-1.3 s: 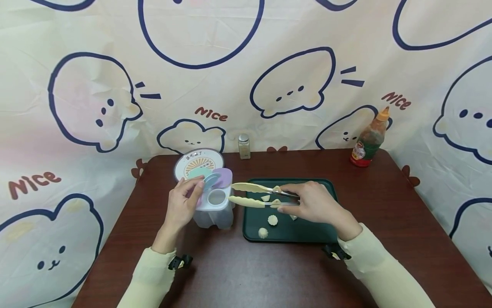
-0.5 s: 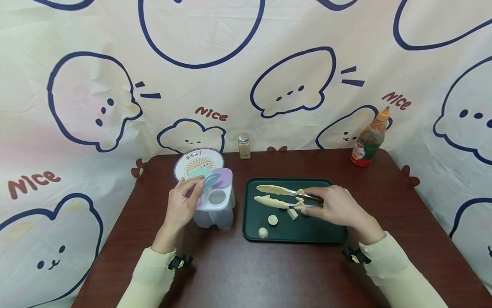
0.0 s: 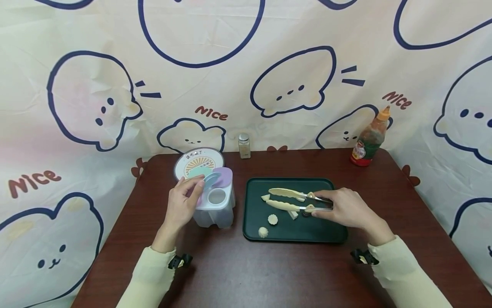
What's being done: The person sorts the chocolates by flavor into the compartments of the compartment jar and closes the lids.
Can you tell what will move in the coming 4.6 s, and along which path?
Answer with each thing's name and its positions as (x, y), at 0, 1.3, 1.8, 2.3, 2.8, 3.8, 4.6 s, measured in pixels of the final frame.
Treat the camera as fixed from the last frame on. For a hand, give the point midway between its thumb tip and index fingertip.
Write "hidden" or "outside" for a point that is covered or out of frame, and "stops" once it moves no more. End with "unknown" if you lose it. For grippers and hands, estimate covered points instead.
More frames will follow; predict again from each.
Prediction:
cream-tipped tongs: (298, 201) (307, 206) (306, 207) (307, 205) (307, 205) (296, 195) (275, 193)
dark chocolate piece: hidden (282, 204) (281, 206) (282, 204) (282, 203) (267, 190) (245, 189)
right hand: (308, 204) (314, 207) (313, 208) (314, 206) (314, 206) (304, 198) (284, 196)

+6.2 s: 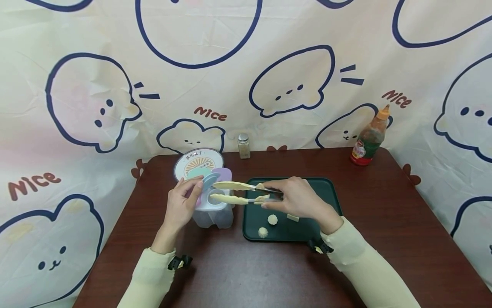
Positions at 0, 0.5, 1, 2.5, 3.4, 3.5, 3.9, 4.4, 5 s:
cream-tipped tongs: (247, 193) (259, 192) (283, 192) (329, 205) (334, 213) (335, 214) (334, 213) (329, 205) (313, 200)
dark chocolate piece: (306, 213) (306, 213) (306, 213) (306, 213) (306, 213) (306, 213) (307, 211) (302, 201) (286, 194)
right hand: (257, 197) (269, 196) (293, 195) (337, 208) (341, 216) (341, 216) (341, 215) (337, 209) (322, 204)

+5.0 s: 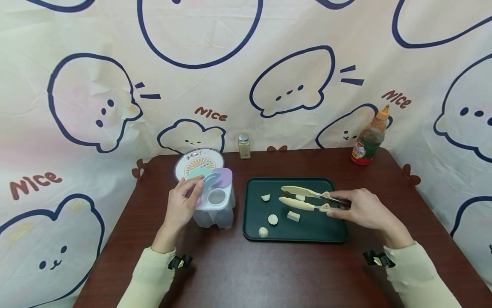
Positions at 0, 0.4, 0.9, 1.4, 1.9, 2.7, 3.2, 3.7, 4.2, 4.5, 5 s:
cream-tipped tongs: (314, 200) (302, 195) (284, 193) (265, 192) (251, 194) (248, 195) (255, 193) (273, 188) (285, 186) (292, 186) (297, 186)
dark chocolate piece: (287, 194) (275, 189) (256, 187) (237, 187) (223, 190) hidden hidden hidden hidden hidden hidden
left hand: (199, 182) (199, 183) (199, 182) (199, 182) (200, 183) (199, 182) (199, 182) (200, 184) (204, 190) (206, 195) (208, 198)
right hand: (322, 204) (310, 200) (294, 197) (275, 197) (261, 198) (256, 199) (263, 197) (281, 194) (293, 192) (297, 192) (304, 193)

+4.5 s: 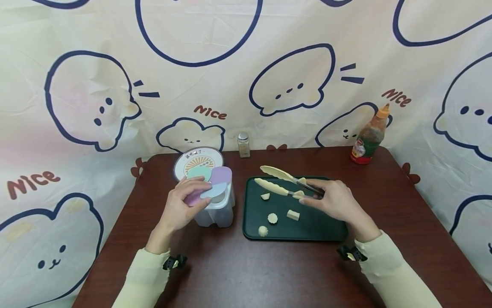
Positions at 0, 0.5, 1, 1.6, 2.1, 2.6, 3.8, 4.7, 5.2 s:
cream-tipped tongs: (291, 185) (297, 184) (299, 184) (301, 185) (302, 185) (302, 185) (310, 187) stops
left hand: (206, 194) (207, 197) (211, 196) (214, 195) stops
right hand: (297, 191) (304, 192) (306, 191) (308, 191) (309, 192) (309, 191) (316, 194) stops

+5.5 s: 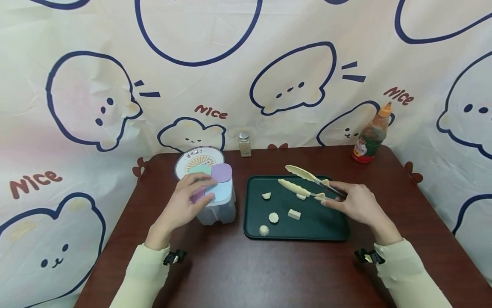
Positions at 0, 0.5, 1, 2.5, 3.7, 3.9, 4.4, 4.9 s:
cream-tipped tongs: (313, 185) (314, 184) (315, 185) (314, 185) (314, 185) (313, 187) (311, 191) (305, 205)
left hand: (210, 192) (204, 196) (209, 198) (214, 196) (223, 191) (220, 188) (214, 182) (210, 181)

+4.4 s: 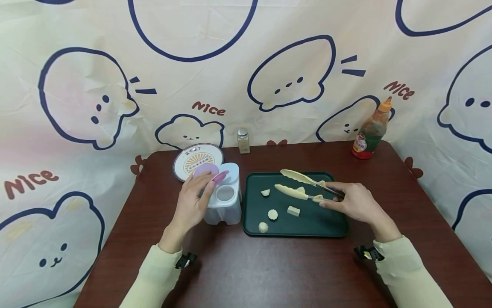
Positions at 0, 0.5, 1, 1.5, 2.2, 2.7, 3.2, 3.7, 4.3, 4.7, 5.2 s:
cream-tipped tongs: (310, 188) (304, 202) (301, 212) (301, 214) (301, 211) (300, 209) (296, 199) (286, 190) (269, 187) (261, 188) (260, 189)
round white chocolate: (273, 214) (273, 214) (273, 214) (273, 214) (272, 213) (271, 209) (267, 196) (256, 187) (237, 184) (231, 187) (235, 212)
right hand: (317, 194) (311, 205) (307, 213) (307, 215) (307, 213) (306, 210) (306, 201) (296, 194) (279, 192) (271, 192) (271, 193)

